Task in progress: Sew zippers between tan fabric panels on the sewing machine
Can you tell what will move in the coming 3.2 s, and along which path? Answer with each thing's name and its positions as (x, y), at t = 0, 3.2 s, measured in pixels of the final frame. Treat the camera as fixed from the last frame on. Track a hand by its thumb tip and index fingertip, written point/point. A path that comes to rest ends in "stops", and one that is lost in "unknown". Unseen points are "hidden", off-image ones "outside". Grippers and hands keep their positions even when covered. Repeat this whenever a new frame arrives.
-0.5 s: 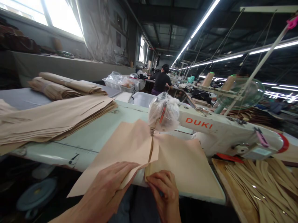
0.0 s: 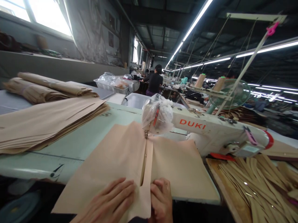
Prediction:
tan fabric panels with zipper: (143, 168) (145, 149)
right hand: (151, 195)/(143, 197) (152, 145)/(146, 141)

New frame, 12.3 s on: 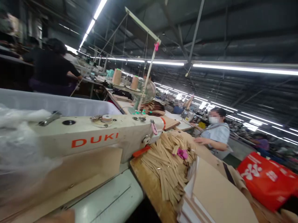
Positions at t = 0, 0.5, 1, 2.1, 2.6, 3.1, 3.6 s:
tan fabric panels with zipper: hidden hidden outside (35, 191) (30, 195) (30, 190) (29, 193)

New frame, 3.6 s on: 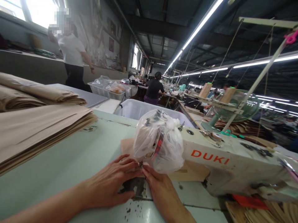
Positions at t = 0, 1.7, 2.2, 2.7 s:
tan fabric panels with zipper: (161, 171) outside outside outside
right hand: (148, 177)/(140, 164) (153, 201)/(148, 201) (152, 176)/(143, 167) outside

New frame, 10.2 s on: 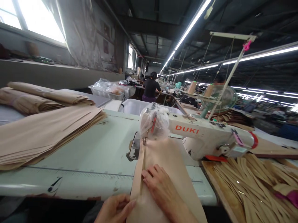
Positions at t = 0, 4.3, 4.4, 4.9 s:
tan fabric panels with zipper: (158, 183) (159, 159) (159, 158) (157, 156)
right hand: (147, 178)/(144, 175) (150, 160)/(142, 153) (150, 159)/(142, 152) (148, 147)/(146, 146)

